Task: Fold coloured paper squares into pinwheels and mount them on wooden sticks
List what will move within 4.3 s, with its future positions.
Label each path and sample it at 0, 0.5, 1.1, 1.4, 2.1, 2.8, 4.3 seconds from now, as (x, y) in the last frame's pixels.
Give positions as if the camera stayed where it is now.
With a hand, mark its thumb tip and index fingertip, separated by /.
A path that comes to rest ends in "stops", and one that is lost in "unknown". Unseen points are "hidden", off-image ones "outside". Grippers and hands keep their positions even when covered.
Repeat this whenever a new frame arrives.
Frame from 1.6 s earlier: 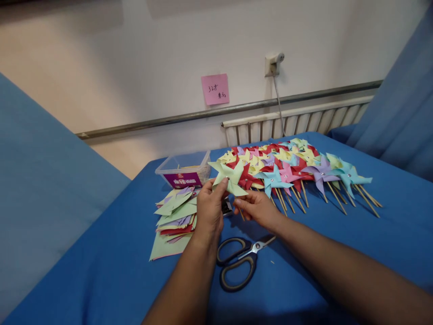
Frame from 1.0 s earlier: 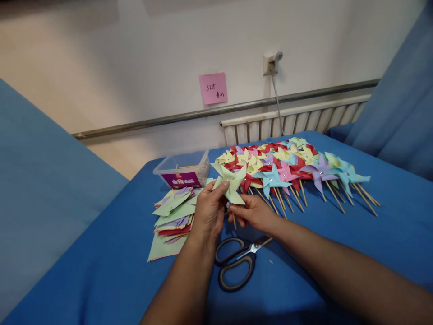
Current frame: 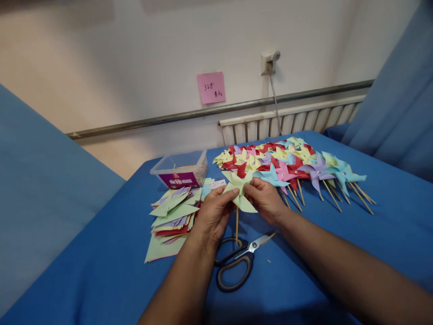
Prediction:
left hand: (242, 191)/(240, 184) (241, 191)/(238, 187) (240, 191)/(236, 188) (237, 190)/(232, 188) (238, 189)/(236, 185) (236, 187)/(239, 185) (236, 186)/(231, 186)
right hand: (242, 185)/(244, 189) (252, 173)/(250, 183) (241, 188)/(243, 169) (232, 204)/(237, 176) (235, 196)/(239, 178) (241, 186)/(240, 183) (236, 189)/(238, 198)

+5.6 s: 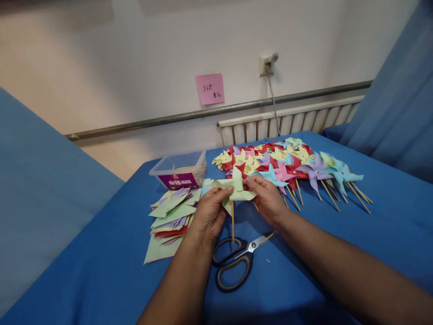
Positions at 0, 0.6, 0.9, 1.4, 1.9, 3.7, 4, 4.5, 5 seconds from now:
light green pinwheel on a wooden stick: (235, 190) (211, 177) (216, 178) (219, 180) (292, 171) (298, 176) stops
light green paper square: (168, 206) (168, 206) (168, 206) (168, 206) (168, 206) (168, 206) (168, 206) (169, 202) (155, 193)
left hand: (237, 188)/(234, 185) (213, 177)/(209, 178) (217, 179)/(215, 177) (221, 179)/(218, 178) (237, 185)/(238, 180) (235, 191)/(234, 189) (228, 188)/(227, 183) (183, 204)/(175, 202) (148, 198)/(145, 196)
right hand: (247, 179)/(245, 184) (221, 209)/(226, 208) (218, 213)/(227, 210) (219, 216)/(227, 211) (297, 198)/(300, 203) (231, 193)/(228, 192) (234, 199)/(232, 198) (224, 217)/(217, 218) (222, 220)/(215, 221)

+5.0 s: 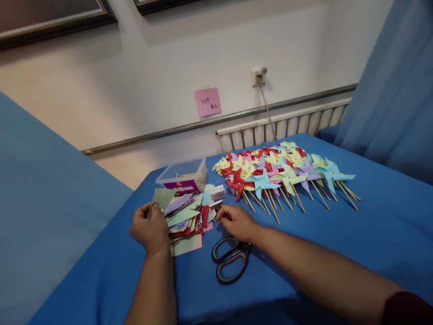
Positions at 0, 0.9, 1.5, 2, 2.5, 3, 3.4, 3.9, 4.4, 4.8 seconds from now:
light green paper square: (162, 200) (229, 189) (221, 194) (221, 196) (213, 194) (214, 194) (216, 195) (220, 195) stops
left hand: (156, 204)/(154, 203) (211, 190)/(207, 184) (220, 193)/(219, 192) (223, 194)/(221, 190) (214, 192)/(212, 188) (214, 192)/(214, 188) (217, 194)/(216, 189) (223, 195)/(222, 192) (227, 199)/(225, 195) (229, 199)/(226, 194)
right hand: (222, 221)/(216, 223) (234, 184)/(234, 181) (229, 193)/(228, 193) (229, 193)/(228, 194) (227, 210)/(218, 202) (227, 212)/(217, 204) (223, 206)/(222, 206) (227, 201)/(231, 205) stops

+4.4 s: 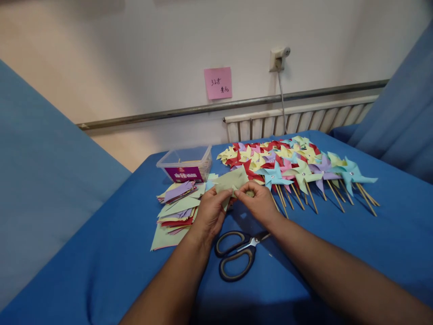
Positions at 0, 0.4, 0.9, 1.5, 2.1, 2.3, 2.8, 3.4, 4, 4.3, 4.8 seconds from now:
light green paper square: (231, 186) (231, 186) (230, 185) (238, 196) (236, 190) (238, 186) (236, 188) (225, 184) (230, 185) stops
left hand: (236, 190)/(233, 185) (239, 190)/(233, 185) (237, 189)/(233, 185) (238, 197)/(237, 194) (235, 190)/(231, 187) (236, 190)/(233, 191) (236, 191)/(231, 194) (226, 187)/(226, 179) (233, 190)/(229, 191) (235, 190)/(233, 190) (236, 190)/(231, 194)
right hand: (236, 191)/(239, 197) (236, 191)/(240, 197) (236, 191)/(240, 196) (237, 192)/(241, 182) (237, 188)/(240, 183) (240, 185)/(243, 180) (237, 189)/(242, 181) (235, 200)/(230, 195) (238, 191)/(240, 197) stops

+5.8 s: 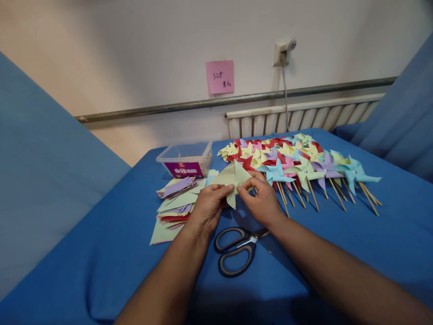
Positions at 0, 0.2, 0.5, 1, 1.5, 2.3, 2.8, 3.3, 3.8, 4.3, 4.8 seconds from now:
light green paper square: (233, 181) (232, 184) (236, 192) (237, 191) (238, 187) (225, 181) (229, 182) (232, 184) (233, 184) (233, 185) (236, 194)
left hand: (238, 187)/(231, 191) (236, 187)/(230, 191) (234, 197)/(230, 199) (235, 196)/(232, 193) (239, 189)/(234, 189) (226, 183)/(224, 181) (232, 186)/(230, 186) (237, 188)/(233, 187) (238, 189)/(234, 188) (238, 189)/(231, 192) (237, 196)/(233, 197)
right hand: (239, 187)/(243, 194) (239, 187)/(243, 185) (241, 184)/(244, 169) (236, 192)/(237, 182) (239, 184)/(244, 179) (239, 196)/(234, 179) (235, 191)/(236, 195) (239, 187)/(242, 192) (239, 188)/(242, 193) (239, 187)/(242, 194) (243, 184)/(246, 166)

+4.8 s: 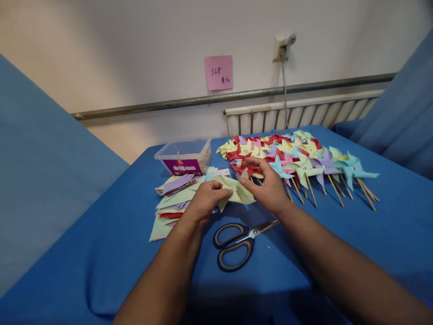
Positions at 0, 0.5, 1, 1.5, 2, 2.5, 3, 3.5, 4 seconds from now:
light green paper square: (234, 190) (236, 200) (237, 181) (235, 184) (224, 180) (228, 180) (230, 180) stops
left hand: (235, 193)/(231, 194) (234, 203)/(232, 205) (237, 183)/(233, 186) (237, 189)/(234, 188) (223, 181)/(224, 172) (231, 183)/(229, 180) (234, 184)/(231, 182) (237, 186)/(231, 184) (238, 186)/(233, 184)
right hand: (241, 181)/(244, 163) (237, 198)/(231, 186) (240, 178)/(245, 174) (236, 182)/(242, 177) (233, 197)/(226, 186) (236, 187)/(235, 190) (236, 183)/(239, 189) stops

